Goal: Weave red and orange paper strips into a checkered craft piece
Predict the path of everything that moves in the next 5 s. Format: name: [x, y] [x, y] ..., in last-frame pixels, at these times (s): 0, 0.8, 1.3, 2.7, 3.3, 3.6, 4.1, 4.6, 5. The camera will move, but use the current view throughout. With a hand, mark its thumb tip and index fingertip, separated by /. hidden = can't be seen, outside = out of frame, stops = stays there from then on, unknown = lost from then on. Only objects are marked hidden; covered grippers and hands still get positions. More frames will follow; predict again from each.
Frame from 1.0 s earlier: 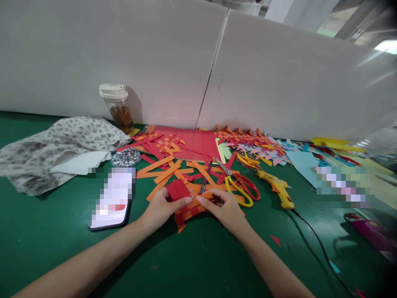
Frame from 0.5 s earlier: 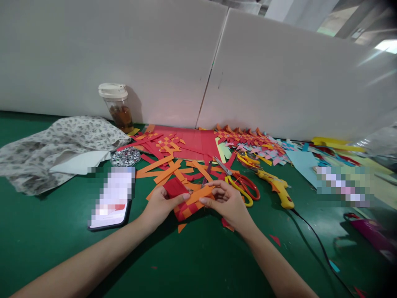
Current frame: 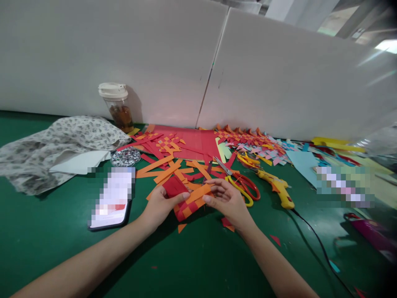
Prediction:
red and orange woven paper piece: [184, 198] [194, 191] [199, 197] [198, 197] [195, 192] [197, 199] [188, 190] stops
left hand: [189, 194]/[188, 190] [193, 200]/[189, 182] [194, 203]/[190, 198] [190, 194]/[187, 197] [193, 199]/[188, 190] [196, 208]/[194, 198] [192, 197]/[190, 183] [190, 195]/[191, 190] [191, 197]/[192, 190]
right hand: [203, 198]/[206, 185] [201, 196]/[208, 193] [201, 202]/[206, 188] [200, 201]/[207, 176] [203, 200]/[207, 176] [204, 195]/[206, 178] [200, 203]/[204, 179] [207, 196]/[211, 177] [200, 204]/[204, 180]

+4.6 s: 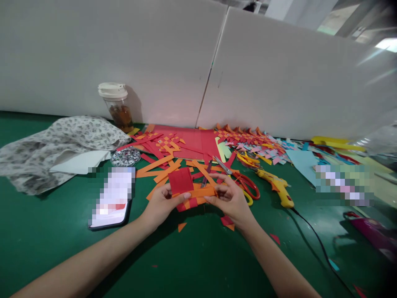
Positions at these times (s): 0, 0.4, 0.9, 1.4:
red and orange woven paper piece: [187, 190] [188, 191] [198, 184] [208, 197]
left hand: [190, 194]/[191, 189] [191, 196]/[192, 189] [194, 199]/[190, 183] [195, 206]/[193, 192]
right hand: [207, 195]/[211, 177] [200, 203]/[204, 180] [205, 192]/[210, 182] [203, 198]/[203, 191]

